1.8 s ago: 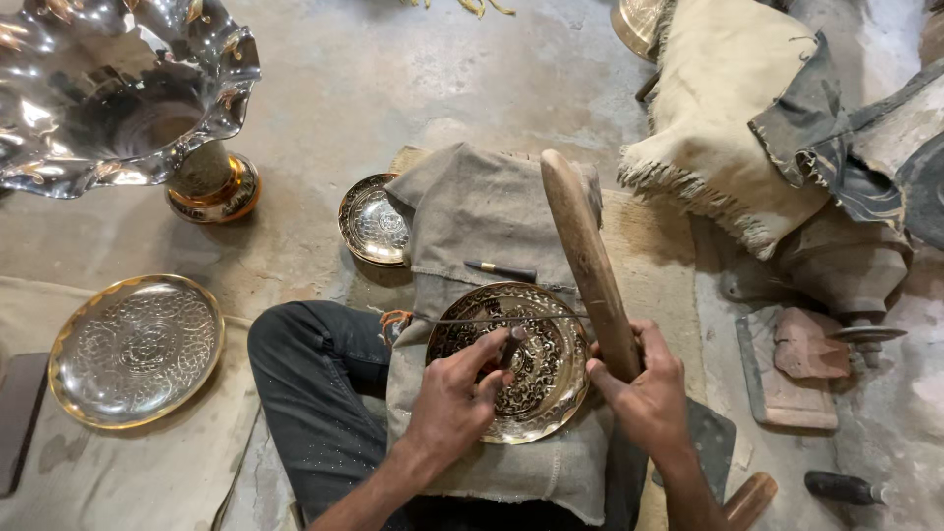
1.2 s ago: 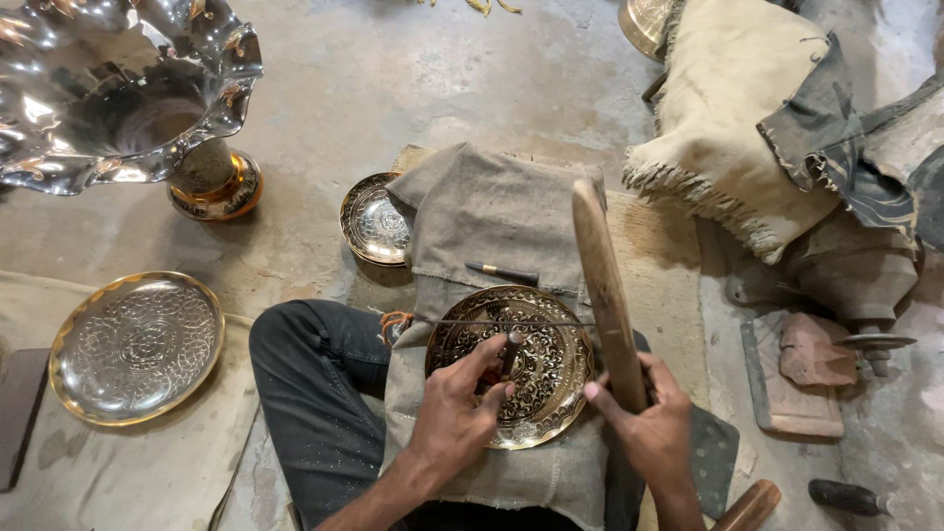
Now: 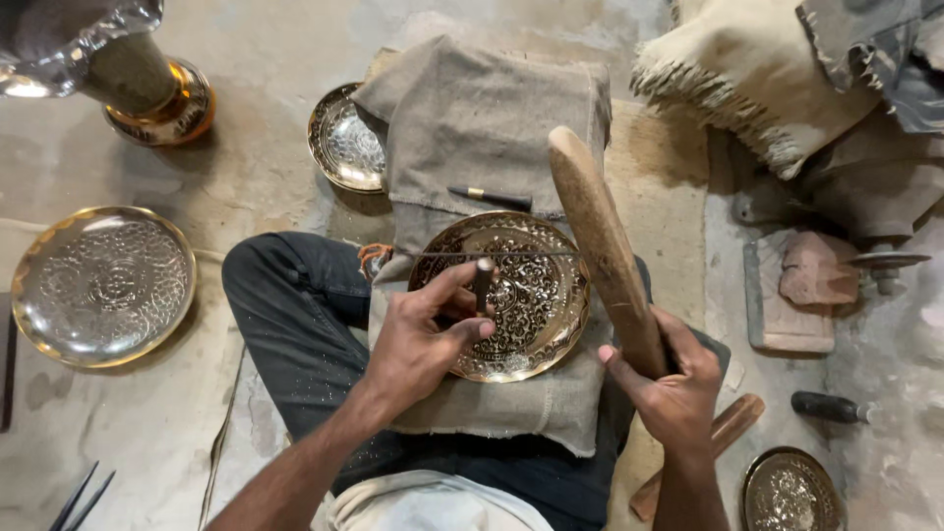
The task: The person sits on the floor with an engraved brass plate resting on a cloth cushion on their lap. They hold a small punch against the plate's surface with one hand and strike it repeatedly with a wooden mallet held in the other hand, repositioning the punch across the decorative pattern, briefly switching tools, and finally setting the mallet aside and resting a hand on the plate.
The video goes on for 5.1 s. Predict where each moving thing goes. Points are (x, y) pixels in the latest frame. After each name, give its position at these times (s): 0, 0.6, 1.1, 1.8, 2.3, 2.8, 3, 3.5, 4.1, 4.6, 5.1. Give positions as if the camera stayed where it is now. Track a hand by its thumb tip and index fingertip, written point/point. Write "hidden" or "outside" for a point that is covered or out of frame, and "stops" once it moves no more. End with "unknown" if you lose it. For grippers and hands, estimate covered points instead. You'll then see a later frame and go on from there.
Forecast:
wooden mallet stick: (608, 251) (577, 307) (561, 321) (597, 288) (621, 272) (631, 290) (619, 321) (632, 347) (634, 351) (666, 284) (622, 347)
small dark metal punch: (482, 285) (518, 337) (515, 348) (538, 344) (545, 346) (556, 350) (562, 355) (567, 378) (574, 378) (581, 363) (580, 371)
left hand: (495, 330)/(489, 266) (511, 364)/(515, 316) (505, 370)/(512, 331) (527, 369)/(535, 323) (527, 372)/(539, 328) (539, 376)/(551, 333) (548, 380)/(559, 339) (547, 401)/(567, 361) (561, 400)/(573, 358) (550, 385)/(577, 338) (561, 384)/(583, 345)
right hand: (605, 356)/(639, 311) (639, 392)/(647, 323) (641, 392)/(621, 329) (668, 384)/(659, 324) (683, 387)/(671, 339) (689, 394)/(688, 332) (687, 404)/(679, 343) (695, 441)/(690, 374) (688, 450)/(706, 384) (709, 410)/(718, 344) (699, 423)/(704, 364)

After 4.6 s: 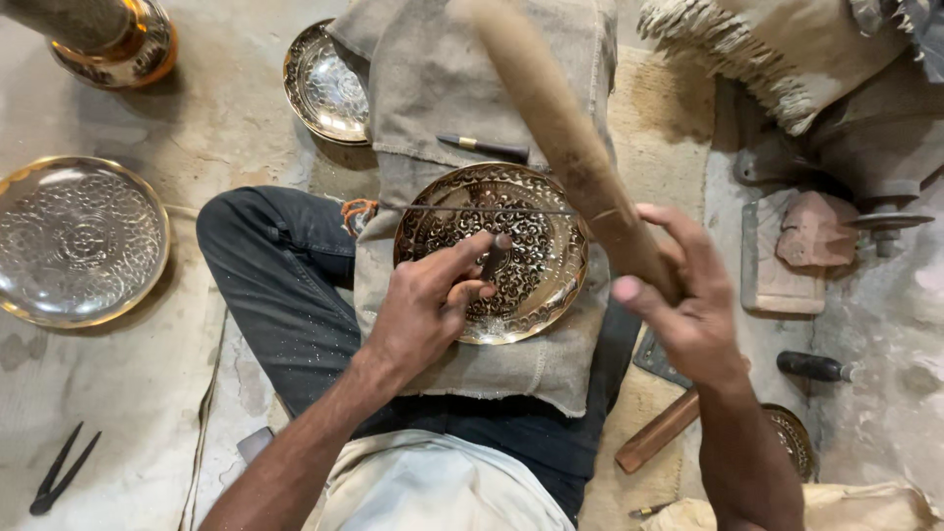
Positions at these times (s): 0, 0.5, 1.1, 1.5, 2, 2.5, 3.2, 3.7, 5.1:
wooden mallet stick: (575, 150) (537, 235) (551, 243) (588, 163) (598, 152) (627, 176) (625, 211) (639, 218) (673, 186)
small dark metal punch: (496, 257) (494, 265) (505, 266) (386, 214) (513, 246) (555, 241) stops
dark engraved brass plate: (491, 254) (491, 254) (491, 254) (495, 252) (518, 247) stops
left hand: (465, 283)/(489, 227) (475, 281)/(496, 235) (478, 285)/(514, 247) (423, 254)/(399, 191) (510, 276)/(523, 220) (522, 260)/(560, 217) (514, 256)/(566, 216) (516, 254)/(572, 218) (527, 256)/(561, 208)
right hand: (616, 292)/(630, 218) (614, 313)/(621, 248) (619, 327)/(629, 264) (577, 288)/(611, 255) (603, 272)/(642, 224) (641, 300)/(698, 238) (659, 317)/(694, 254) (666, 319)/(696, 259) (690, 291)/(729, 219)

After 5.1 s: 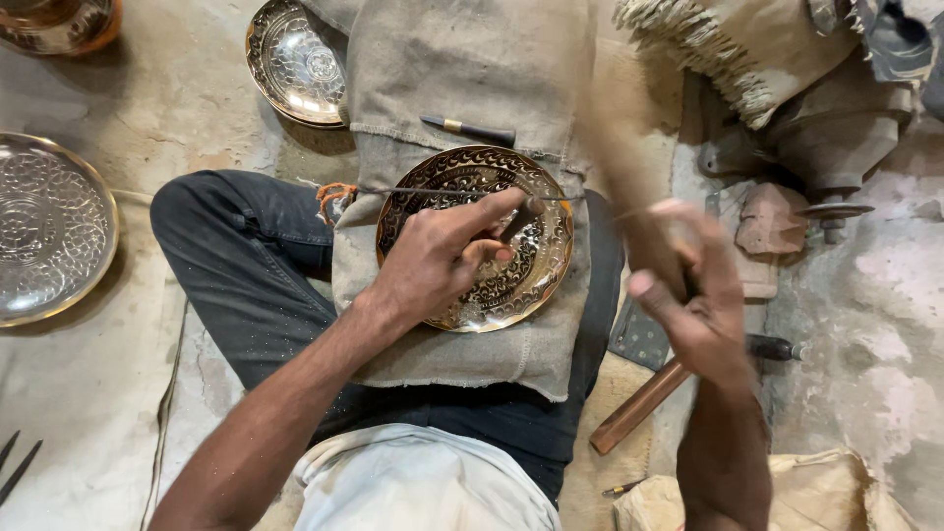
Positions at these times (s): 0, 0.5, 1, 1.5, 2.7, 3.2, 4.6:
wooden mallet stick: (627, 170) (577, 205) (621, 167) (582, 188) (634, 159) (553, 204) (554, 190)
small dark metal punch: (519, 221) (520, 228) (526, 225) (489, 228) (504, 219) stops
left hand: (489, 241)/(520, 192) (502, 247)/(526, 202) (498, 245)/(534, 198) (481, 257)/(495, 198) (452, 244)/(504, 194) (453, 244)/(509, 192) (479, 237)/(508, 187)
right hand: (643, 271)/(678, 202) (632, 303)/(650, 243) (636, 300)/(661, 242) (616, 295)/(658, 232) (643, 275)/(664, 211) (627, 291)/(641, 234) (624, 273)/(632, 208)

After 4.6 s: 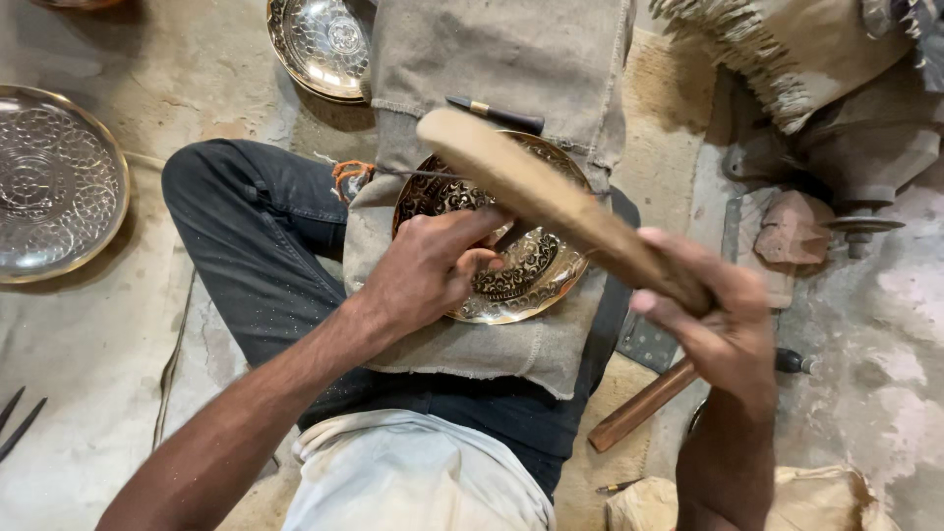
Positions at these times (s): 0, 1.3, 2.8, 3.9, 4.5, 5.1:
wooden mallet stick: (565, 209) (605, 176) (596, 195) (627, 199) (650, 181) (697, 181)
small dark metal punch: (510, 236) (519, 235) (529, 237) (535, 236) (550, 234) (559, 232)
left hand: (485, 250)/(519, 203) (492, 256)/(526, 202) (493, 257)/(539, 210) (502, 253)/(551, 208) (497, 240)/(562, 208) (514, 244)/(576, 208)
right hand: (627, 299)/(642, 236) (639, 302)/(665, 245) (630, 302)/(655, 242) (640, 327)/(659, 268) (667, 297)/(707, 258) (675, 317)/(685, 274)

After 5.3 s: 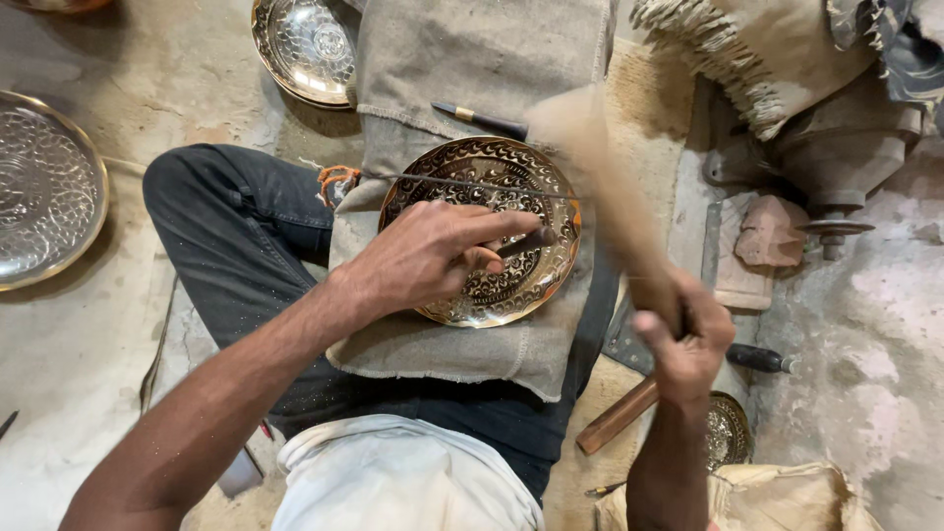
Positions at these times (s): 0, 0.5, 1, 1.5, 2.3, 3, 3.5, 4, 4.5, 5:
wooden mallet stick: (619, 214) (709, 205) (733, 181) (736, 185) (569, 207) (554, 222) (590, 208) (560, 189) (584, 192) (560, 201)
small dark metal punch: (527, 243) (529, 242) (528, 239) (531, 240) (510, 233) (496, 240) stops
left hand: (472, 247)/(538, 218) (493, 254)/(540, 215) (501, 256)/(539, 215) (495, 254)/(539, 219) (478, 251)/(514, 214) (455, 249)/(517, 215) (475, 270)/(499, 221) (447, 262)/(498, 211) (461, 256)/(503, 215) (449, 254)/(498, 218)
right hand: (629, 315)/(638, 267) (643, 320)/(645, 292) (645, 319)/(644, 276) (650, 324)/(652, 278) (619, 292)/(638, 231) (623, 305)/(646, 259) (615, 321)/(655, 266) (600, 306)/(630, 250) (621, 301)/(648, 245) (605, 320)/(626, 261)

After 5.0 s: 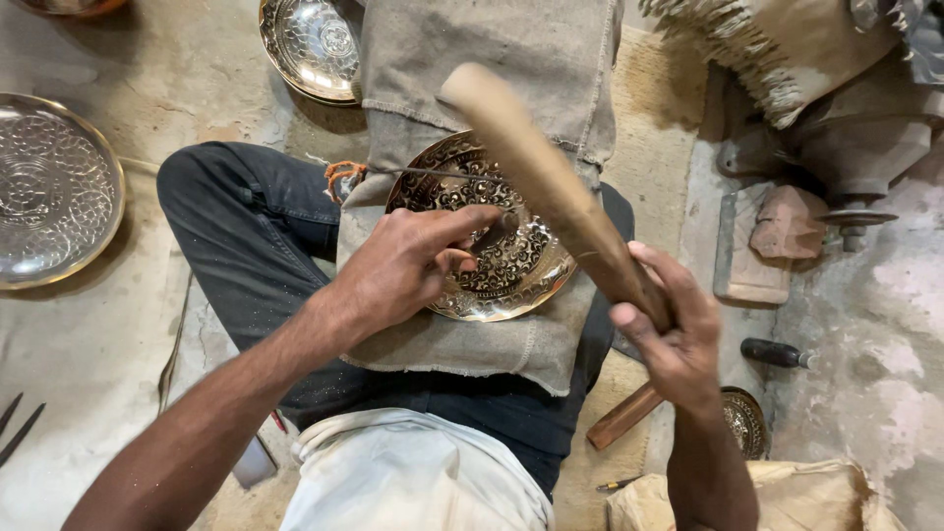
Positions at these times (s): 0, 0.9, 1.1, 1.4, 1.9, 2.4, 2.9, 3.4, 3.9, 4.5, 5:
wooden mallet stick: (561, 195) (537, 118) (513, 142) (529, 146) (559, 156) (591, 136) (563, 173) (549, 207) (609, 162) (580, 164) (590, 155)
small dark metal punch: (494, 233) (470, 220) (492, 218) (495, 221) (495, 221) (499, 224) (501, 227) (503, 235) (509, 221) stops
left hand: (446, 250)/(496, 213) (477, 259)/(482, 204) (481, 247)/(490, 194) (477, 249)/(490, 199) (474, 249)/(489, 197) (474, 250)/(492, 201) (469, 253)/(497, 204) (479, 254)/(503, 215) (484, 250)/(506, 195) stops
right hand: (606, 317)/(628, 257) (569, 239)/(606, 200) (579, 267)/(614, 202) (606, 265)/(637, 184) (635, 269)/(648, 198) (638, 278)/(653, 207) (640, 276)/(661, 197) (631, 302)/(641, 229) (655, 249)/(684, 185) (650, 266)/(670, 197) (650, 275)/(676, 206)

